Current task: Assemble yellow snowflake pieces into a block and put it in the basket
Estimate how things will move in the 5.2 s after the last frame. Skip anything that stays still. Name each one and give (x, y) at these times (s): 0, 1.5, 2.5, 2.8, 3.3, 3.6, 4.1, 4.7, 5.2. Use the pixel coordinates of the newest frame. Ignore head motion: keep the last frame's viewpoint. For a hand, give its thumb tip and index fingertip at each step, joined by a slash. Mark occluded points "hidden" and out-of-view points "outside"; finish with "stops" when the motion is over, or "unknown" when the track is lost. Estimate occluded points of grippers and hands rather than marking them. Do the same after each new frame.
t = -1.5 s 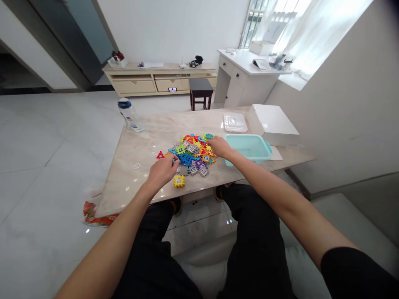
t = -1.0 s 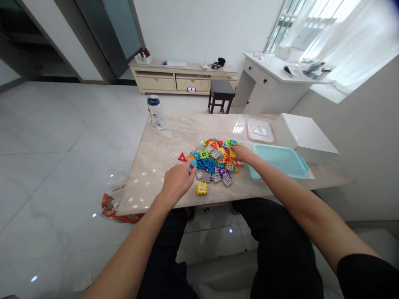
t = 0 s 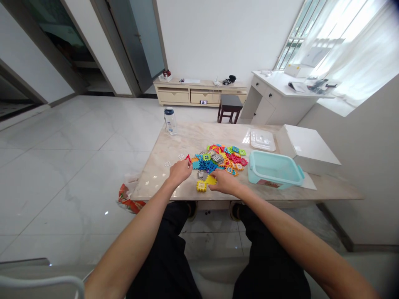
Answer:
yellow snowflake block: (201, 186) (201, 186) (201, 186) (201, 186) (201, 186) (201, 186) (200, 187) (206, 172) (225, 163)
single yellow snowflake piece: (211, 180) (202, 182) hidden hidden hidden hidden hidden hidden hidden
left hand: (192, 166)/(191, 168) (187, 169)/(187, 170) (187, 170)/(186, 171) (187, 170)/(187, 171) (187, 170)/(186, 171) (188, 170)/(187, 172) (187, 171)/(186, 172) (197, 166)/(196, 171) (225, 157)/(226, 166)
right hand: (210, 185)/(211, 179) (203, 190)/(203, 181) (203, 191)/(202, 182) (203, 191)/(204, 183) (203, 192)/(204, 183) (204, 192)/(204, 184) (204, 191)/(202, 187) (205, 179)/(208, 173) (221, 169)/(223, 164)

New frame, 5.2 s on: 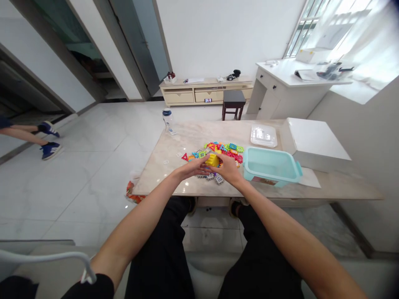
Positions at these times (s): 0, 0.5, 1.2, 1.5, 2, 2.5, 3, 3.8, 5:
yellow snowflake block: (213, 161) (216, 160) (213, 163) (211, 160) (207, 159) (204, 154) (206, 153) (203, 156) (201, 155)
left hand: (212, 155)/(215, 164) (215, 155)/(218, 157) (217, 160)/(217, 165) (216, 165)/(212, 166) (212, 161)/(208, 164) (208, 157)/(204, 157) (209, 157)/(206, 158) (208, 158)/(204, 163) (207, 157)/(203, 161)
right hand: (209, 167)/(212, 162) (211, 165)/(213, 155) (207, 169)/(208, 159) (211, 165)/(209, 156) (209, 167)/(204, 154) (205, 157)/(205, 157) (204, 157)/(206, 151) (203, 164)/(200, 151) (202, 163)/(200, 150)

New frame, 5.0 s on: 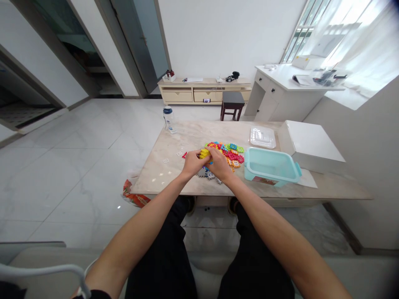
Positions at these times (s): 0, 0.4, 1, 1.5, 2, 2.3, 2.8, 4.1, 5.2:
left hand: (210, 156)/(206, 160) (205, 153)/(202, 154) (206, 154)/(205, 153) (208, 156)/(205, 160) (208, 155)/(203, 159) (208, 154)/(204, 158) (207, 152)/(201, 156) (207, 151)/(206, 145) (208, 150)/(204, 151)
right hand: (205, 162)/(203, 148) (203, 150)/(204, 151) (201, 148)/(204, 153) (202, 163)/(199, 149) (204, 161)/(199, 149) (204, 161)/(200, 147) (206, 159)/(206, 143) (198, 150)/(204, 141) (203, 148)/(205, 140)

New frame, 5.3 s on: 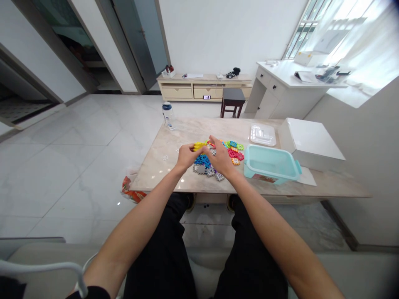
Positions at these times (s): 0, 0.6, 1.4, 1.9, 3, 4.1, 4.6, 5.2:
yellow snowflake block: (199, 147) (203, 155) (208, 157) stops
left hand: (207, 148)/(203, 151) (206, 160)/(203, 163) (211, 154)/(212, 156) (212, 154)/(213, 156) (213, 156)/(213, 157) stops
right hand: (203, 149)/(206, 137) (203, 163)/(202, 158) (200, 164)/(202, 153) (200, 165)/(202, 153) (201, 166)/(202, 153) (200, 166)/(201, 154) (201, 166)/(202, 150) (199, 167)/(201, 153)

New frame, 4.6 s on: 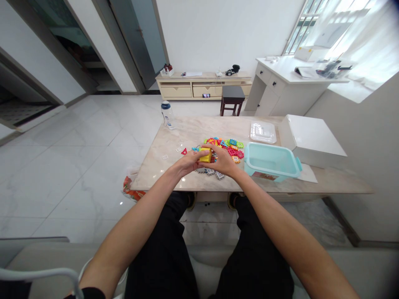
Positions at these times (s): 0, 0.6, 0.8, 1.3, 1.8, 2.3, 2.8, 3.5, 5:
yellow snowflake block: (205, 154) (206, 157) (205, 158) (200, 154) (198, 154) (199, 149) (202, 150) (200, 154) (203, 153)
left hand: (211, 153)/(212, 155) (210, 155)/(211, 157) (210, 156)/(211, 159) (205, 156)/(202, 159) (203, 157)/(200, 162) (203, 152)/(200, 152) (206, 154)/(204, 150) (209, 156)/(203, 162) (208, 157)/(201, 161)
right hand: (200, 164)/(201, 148) (199, 165)/(200, 152) (199, 167)/(200, 153) (200, 161)/(199, 151) (200, 160)/(194, 151) (201, 154)/(201, 142) (203, 154)/(200, 145) (200, 164)/(198, 151) (201, 161)/(203, 150)

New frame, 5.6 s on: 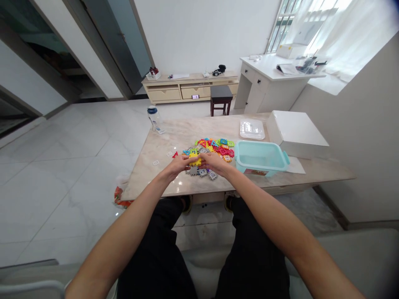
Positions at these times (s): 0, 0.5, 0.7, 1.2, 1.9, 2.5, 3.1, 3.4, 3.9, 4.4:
yellow snowflake block: (195, 160) (196, 162) (185, 167) (180, 175) stops
left hand: (200, 158)/(197, 163) (199, 161)/(193, 164) (190, 167)/(182, 170) (185, 173)/(177, 174) (183, 175)/(176, 174) (182, 177)/(176, 174) (181, 181)/(185, 168) (179, 183)/(186, 169) (179, 182)/(183, 172) (181, 181)/(182, 173)
right hand: (196, 157)/(197, 161) (201, 159)/(201, 164) (209, 156)/(207, 161) (213, 162)/(210, 165) (211, 165)/(211, 170) stops

